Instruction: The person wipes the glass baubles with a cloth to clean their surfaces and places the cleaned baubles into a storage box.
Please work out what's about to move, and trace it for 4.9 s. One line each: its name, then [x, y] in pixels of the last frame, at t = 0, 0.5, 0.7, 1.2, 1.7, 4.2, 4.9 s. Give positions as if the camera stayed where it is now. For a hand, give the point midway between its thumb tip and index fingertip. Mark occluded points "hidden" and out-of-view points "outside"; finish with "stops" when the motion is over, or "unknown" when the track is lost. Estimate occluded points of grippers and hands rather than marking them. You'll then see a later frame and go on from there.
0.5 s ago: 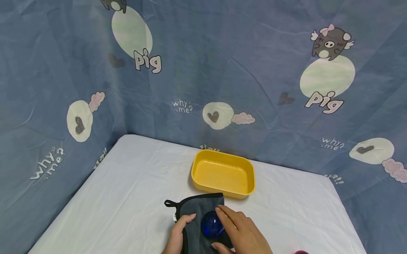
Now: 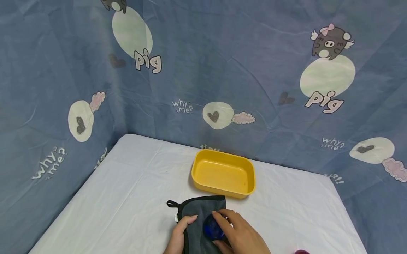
dark gray cleaning cloth: [200, 224] [200, 225] [200, 225] [198, 225] [198, 228] hidden [205, 232]
blue glass ball: [214, 226] [215, 227] [214, 228] [221, 221] [233, 193] [225, 182] [228, 180]
left hand: [197, 218] [199, 221] [198, 220] [190, 219] [187, 222] unknown
right hand: [205, 226] [206, 224] [205, 224] [214, 213] [229, 187] [218, 181] [231, 174]

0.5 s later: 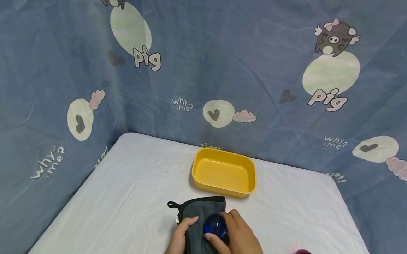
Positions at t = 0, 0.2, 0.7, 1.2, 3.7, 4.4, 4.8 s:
dark gray cleaning cloth: [200, 224] [200, 224] [198, 225] [198, 227] hidden [205, 231] [208, 236]
blue glass ball: [215, 226] [214, 228] [221, 220] [233, 192] [226, 181] stops
left hand: [199, 221] [198, 220] [190, 218] [187, 222] unknown
right hand: [206, 224] [205, 224] [215, 213] [229, 186] [218, 180] [231, 173] [258, 192]

